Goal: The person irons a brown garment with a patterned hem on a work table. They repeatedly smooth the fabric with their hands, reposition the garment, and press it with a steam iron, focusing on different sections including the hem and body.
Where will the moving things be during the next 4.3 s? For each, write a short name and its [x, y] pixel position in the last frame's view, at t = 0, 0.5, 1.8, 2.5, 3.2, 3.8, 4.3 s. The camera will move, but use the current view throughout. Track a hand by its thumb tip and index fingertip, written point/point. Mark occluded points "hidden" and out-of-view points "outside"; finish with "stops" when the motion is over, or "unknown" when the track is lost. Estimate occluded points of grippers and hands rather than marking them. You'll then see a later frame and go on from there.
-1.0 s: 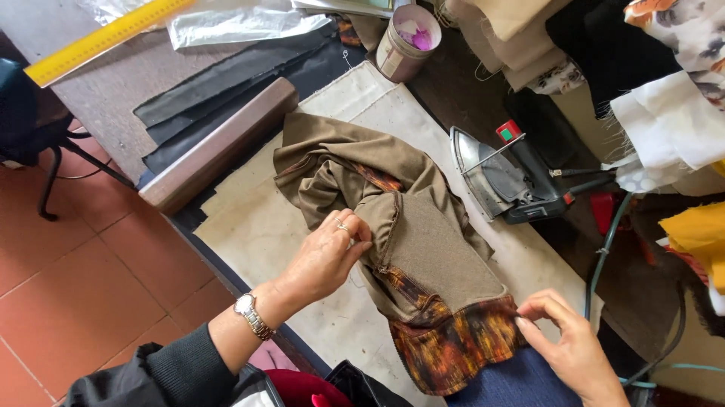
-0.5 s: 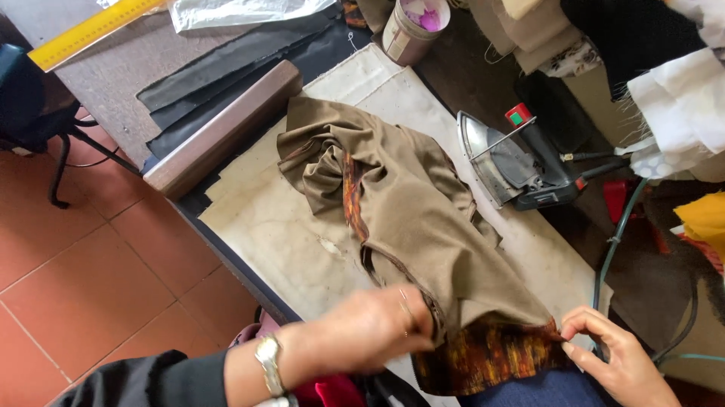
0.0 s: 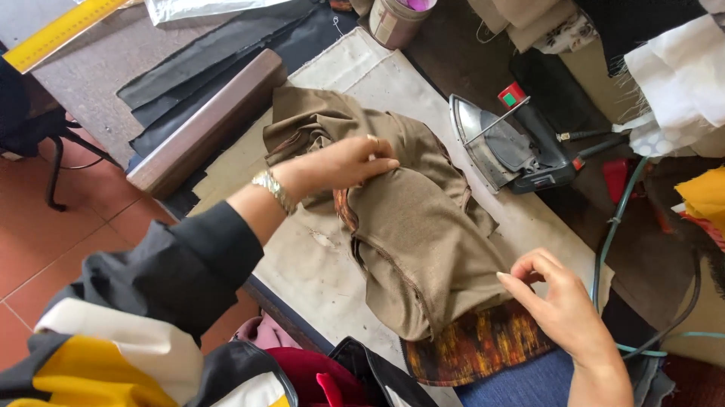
brown garment with patterned hem: [406, 220] [426, 212] [419, 223] [421, 218] [425, 189] [419, 188] [421, 182]
left hand: [394, 165]/[389, 171] [440, 155]/[431, 154] [354, 216]/[347, 203] [365, 180]/[368, 168] [378, 282]/[377, 282] [386, 293]/[366, 281] [346, 231]/[354, 227]
right hand: [504, 277]/[513, 284] [525, 286]/[539, 305] [492, 285]/[489, 281] [464, 193]/[490, 211] [446, 237]/[435, 188] [459, 299]/[472, 292] [431, 307]/[430, 283]

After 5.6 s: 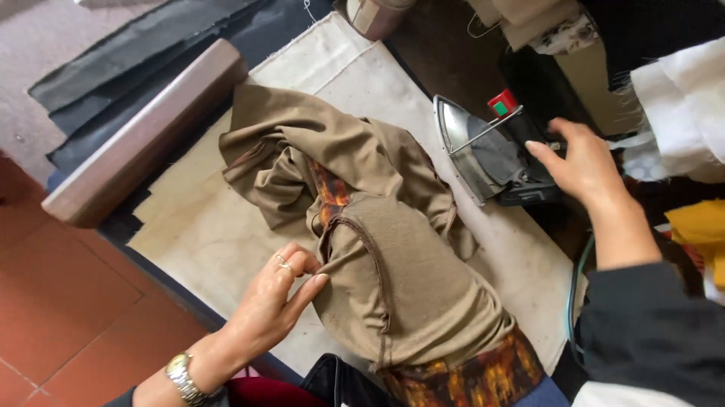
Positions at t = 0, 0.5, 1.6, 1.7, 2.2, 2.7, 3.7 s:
brown garment with patterned hem: [379, 243] [337, 232] [302, 354] [302, 354] [302, 354] [302, 354] [397, 362]
steam iron with red switch: [498, 156] [494, 157] [364, 239] [369, 255] [469, 242] [510, 148] [509, 184]
left hand: [323, 277]/[314, 277] [321, 279]/[315, 271] [248, 287]/[246, 293] [230, 287]/[231, 294] [170, 281]/[171, 296] [147, 285]/[150, 294] [280, 184]/[286, 188]
right hand: [531, 146]/[545, 126] [491, 114]/[508, 138] [331, 172]/[399, 190] [341, 189]/[403, 218] [464, 149]/[509, 192] [502, 99]/[523, 136] [537, 352]/[526, 342]

